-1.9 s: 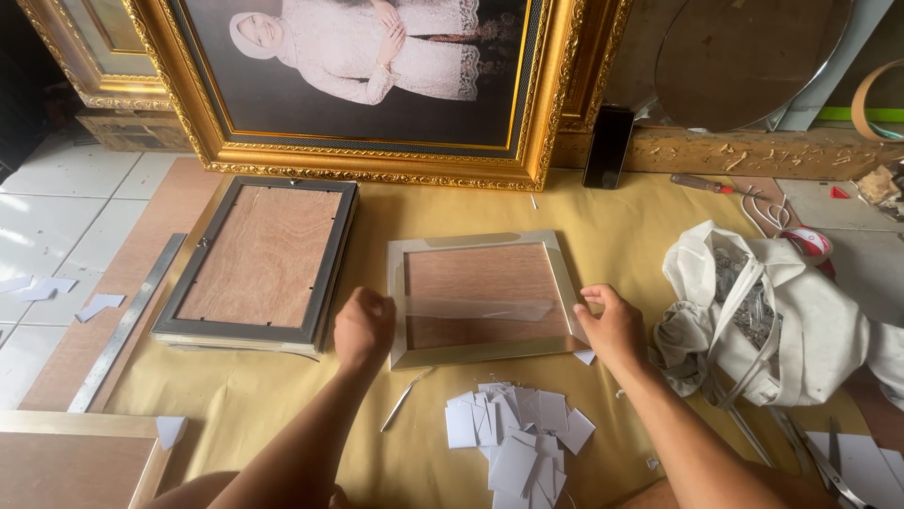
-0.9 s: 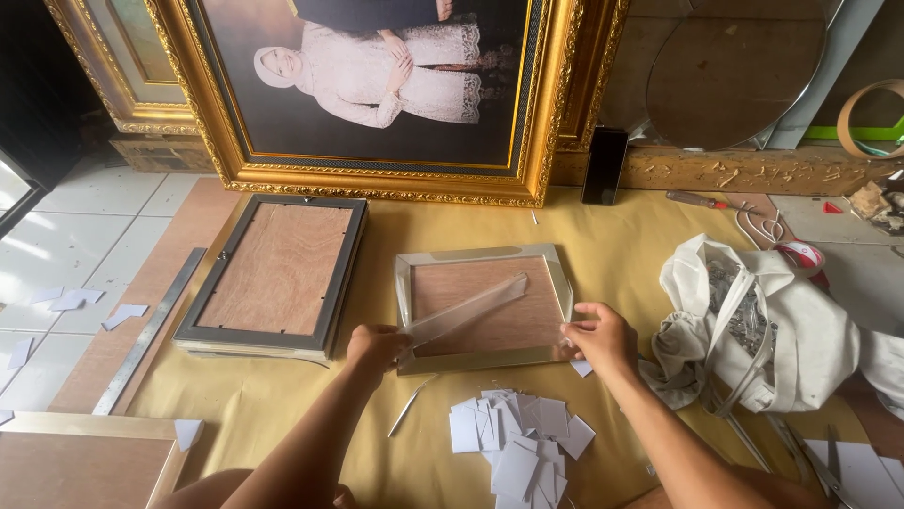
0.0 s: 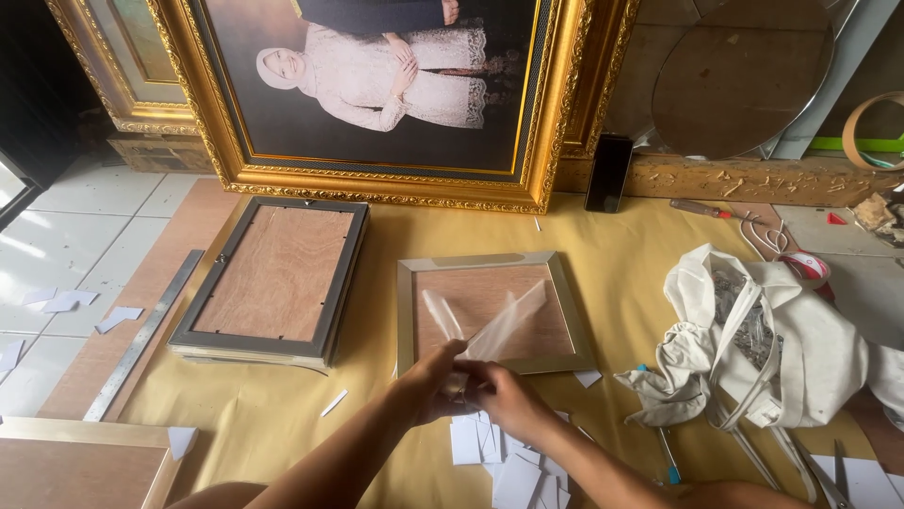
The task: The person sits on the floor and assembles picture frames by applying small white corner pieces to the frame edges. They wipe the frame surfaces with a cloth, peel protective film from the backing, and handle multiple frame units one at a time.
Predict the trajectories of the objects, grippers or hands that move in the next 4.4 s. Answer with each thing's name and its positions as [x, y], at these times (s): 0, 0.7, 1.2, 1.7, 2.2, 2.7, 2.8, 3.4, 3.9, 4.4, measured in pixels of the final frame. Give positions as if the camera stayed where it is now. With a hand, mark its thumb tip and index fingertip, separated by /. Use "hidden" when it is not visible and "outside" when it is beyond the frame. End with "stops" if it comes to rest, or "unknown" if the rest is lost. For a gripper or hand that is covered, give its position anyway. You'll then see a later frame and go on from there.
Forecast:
clear protective film strips: [476, 336] [420, 293] [394, 290] [395, 285] [423, 327] [486, 308] [518, 313] [564, 357] [568, 345] [521, 340]
left hand: [464, 352]/[472, 370] [418, 301]/[430, 324] [396, 305]/[417, 324] [409, 305]/[424, 324] [455, 370]/[474, 378] [502, 351]/[510, 372] [522, 372]/[520, 373] [547, 366]/[515, 372] [533, 352]/[562, 379] [485, 337]/[489, 354]
right hand: [460, 388]/[447, 382] [524, 307]/[512, 307] [554, 254]/[532, 252] [514, 311]/[505, 299] [498, 388]/[500, 372] [506, 367]/[503, 371] [503, 358]/[495, 368] [597, 296]/[604, 329] [593, 311]/[594, 350] [549, 332]/[529, 369]

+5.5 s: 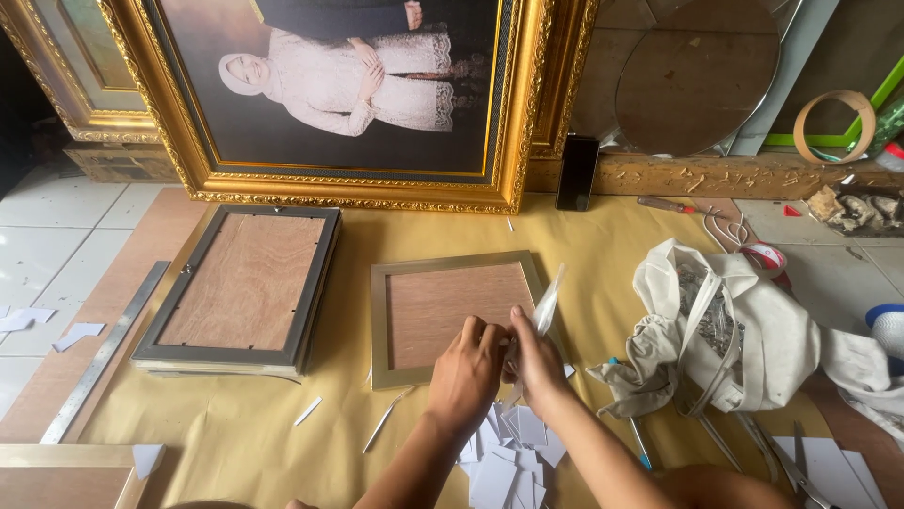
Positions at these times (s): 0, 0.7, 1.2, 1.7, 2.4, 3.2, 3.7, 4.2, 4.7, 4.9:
clear protective film strips: [528, 328] [515, 329] [484, 321] [498, 335] [492, 336] [501, 299] [543, 314] [14, 224] stops
left hand: [501, 351]/[499, 346] [519, 370]/[531, 357] [495, 342]/[498, 333] [506, 344]/[503, 332] [477, 341]/[486, 323] [462, 321]/[460, 322] [475, 345]/[481, 344] [439, 333]/[449, 340] [404, 316]/[452, 329] [423, 324]/[493, 312]
right hand: [515, 310]/[515, 357] [513, 363]/[527, 347] [497, 339]/[501, 339] [512, 335]/[515, 312] [504, 346]/[500, 310] [530, 315]/[542, 305] [516, 317]/[515, 311] [542, 325]/[521, 292] [590, 301]/[552, 319] [472, 400]/[440, 341]

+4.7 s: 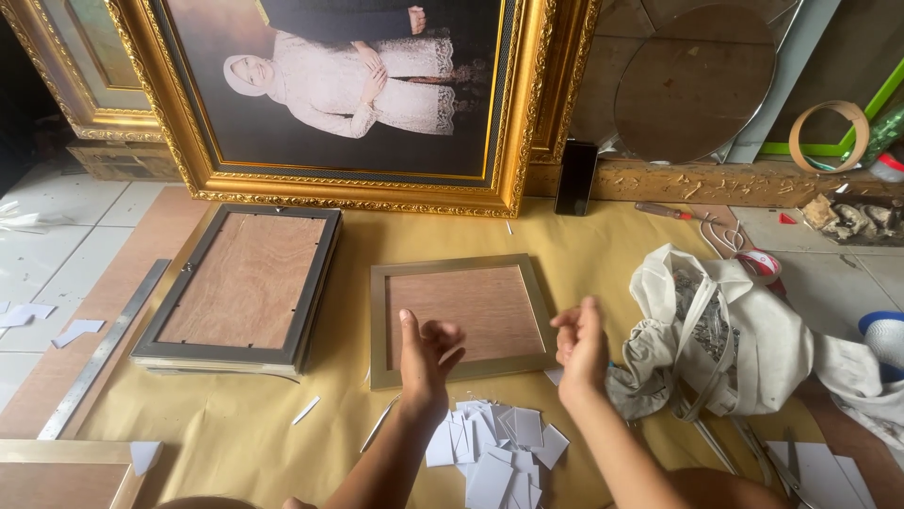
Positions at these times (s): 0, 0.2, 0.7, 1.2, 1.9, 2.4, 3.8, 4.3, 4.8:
small off-white wiping cloth: [646, 366] [646, 366] [642, 376] [566, 299] [494, 321] [510, 332] [516, 311] [518, 341] [483, 330]
left hand: [404, 315]/[451, 329] [423, 322]/[492, 312] [414, 311]/[464, 293] [478, 315]/[478, 314] [459, 304]/[467, 340] [484, 313]/[476, 328] [510, 358]/[487, 326] [506, 312]/[464, 289] [471, 293]/[484, 307]
right hand: [588, 302]/[550, 320] [471, 397]/[440, 339] [633, 397]/[619, 369] [599, 303]/[596, 310] [527, 313]/[514, 317] [539, 314]/[552, 278] [560, 301]/[523, 284] [539, 293]/[520, 301] [502, 316]/[496, 322]

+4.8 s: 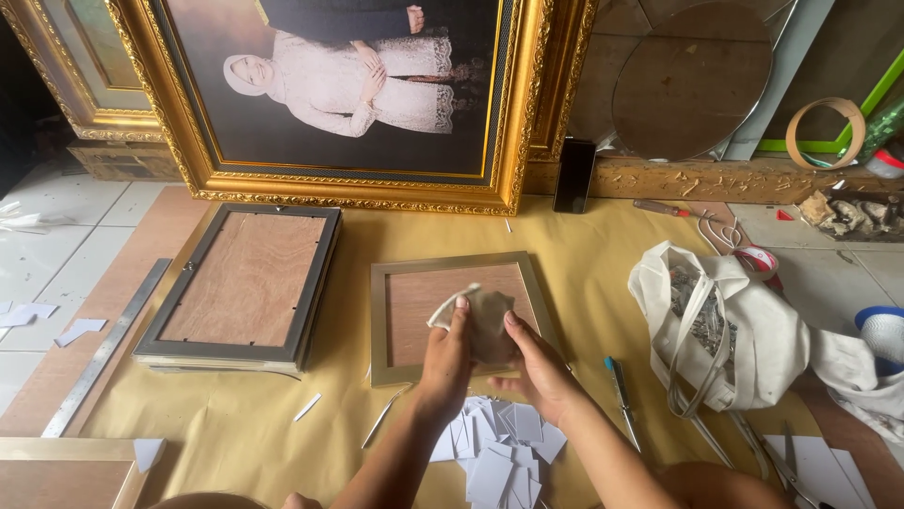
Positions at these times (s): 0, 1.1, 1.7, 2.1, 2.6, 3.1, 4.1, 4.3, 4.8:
small gold picture frame: [462, 317] [463, 312] [439, 302] [443, 322] [455, 322] [449, 324] [456, 323] [456, 322] [469, 324]
small off-white wiping cloth: [482, 324] [537, 333] [510, 336] [420, 358] [502, 351] [415, 282] [396, 370] [431, 347] [441, 272]
left hand: [470, 288]/[483, 302] [396, 328]/[368, 338] [400, 288]/[393, 281] [370, 289]/[384, 273] [384, 283]/[378, 253] [368, 271]/[363, 252] [387, 290]/[393, 264] [387, 289]/[389, 262] [387, 263]/[381, 260]
right hand: [501, 310]/[496, 317] [515, 344]/[531, 330] [500, 337]/[501, 324] [406, 390]/[405, 338] [486, 345]/[494, 319] [399, 302]/[406, 267] [387, 400]/[393, 341] [421, 355]/[428, 318] [427, 297]/[442, 255]

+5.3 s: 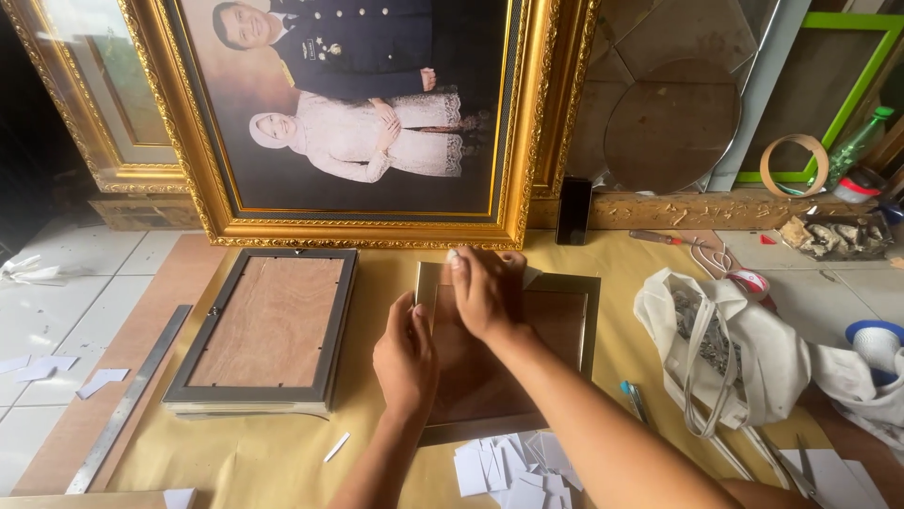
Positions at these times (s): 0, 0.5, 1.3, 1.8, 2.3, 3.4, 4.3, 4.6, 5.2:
small gold picture frame: [506, 351] [504, 351] [502, 332] [535, 288] [494, 312] [468, 323] [453, 323] [471, 312] [453, 320]
small off-white wiping cloth: [462, 263] [573, 275] [603, 300] hidden hidden [537, 231] [531, 315] [554, 287] [519, 262]
left hand: [415, 312]/[414, 298] [411, 312]/[416, 300] [411, 308]/[405, 297] [394, 336]/[438, 343] [421, 270]/[405, 247] [398, 280]/[413, 285] [362, 283]/[378, 301] [353, 282]/[349, 270] [386, 282]/[389, 282]
right hand: [452, 261]/[452, 260] [578, 265]/[568, 287] [639, 246]/[606, 276] [588, 161]/[581, 204] [460, 209]/[464, 220] [539, 224]/[534, 235] [548, 277]/[535, 277] [548, 255]/[541, 263] [527, 250]/[514, 217]

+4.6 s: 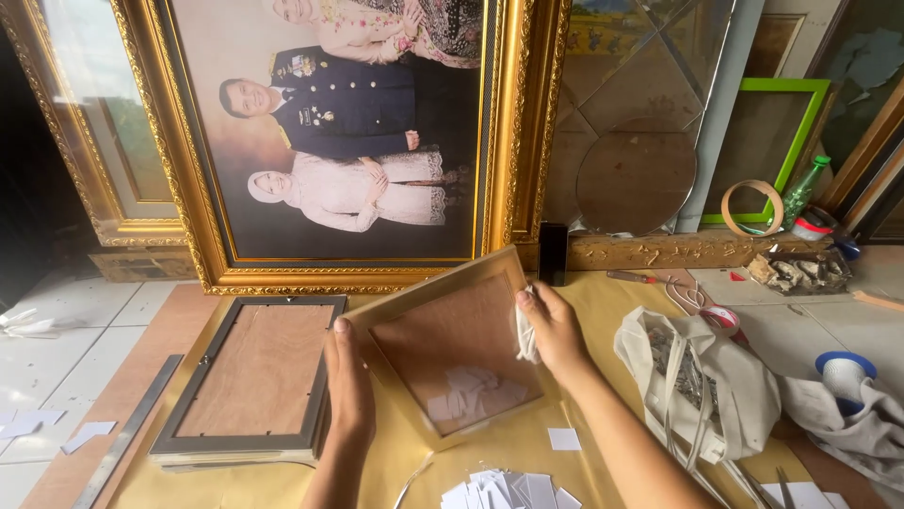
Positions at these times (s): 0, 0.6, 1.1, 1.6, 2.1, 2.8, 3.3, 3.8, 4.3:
small gold picture frame: [449, 352] [430, 359] [433, 368] [429, 366] [428, 363] [448, 358] [470, 362] [466, 361] [454, 368]
small off-white wiping cloth: [527, 327] [489, 304] [383, 306] hidden hidden [407, 299] [379, 321] [465, 320] [545, 312]
left hand: [337, 326]/[334, 316] [368, 326]/[371, 326] [367, 330]/[368, 326] [357, 332]/[365, 334] [346, 327]/[356, 335] [363, 326]/[369, 336] [390, 334]/[391, 352] [384, 333]/[391, 344] [371, 340]/[379, 351]
right hand: [519, 297]/[514, 304] [496, 293]/[483, 264] [388, 301]/[378, 283] [423, 305]/[417, 291] [498, 304]/[494, 295] [406, 271]/[392, 260] [378, 292]/[380, 301] [472, 291]/[473, 301] [551, 289]/[555, 295]

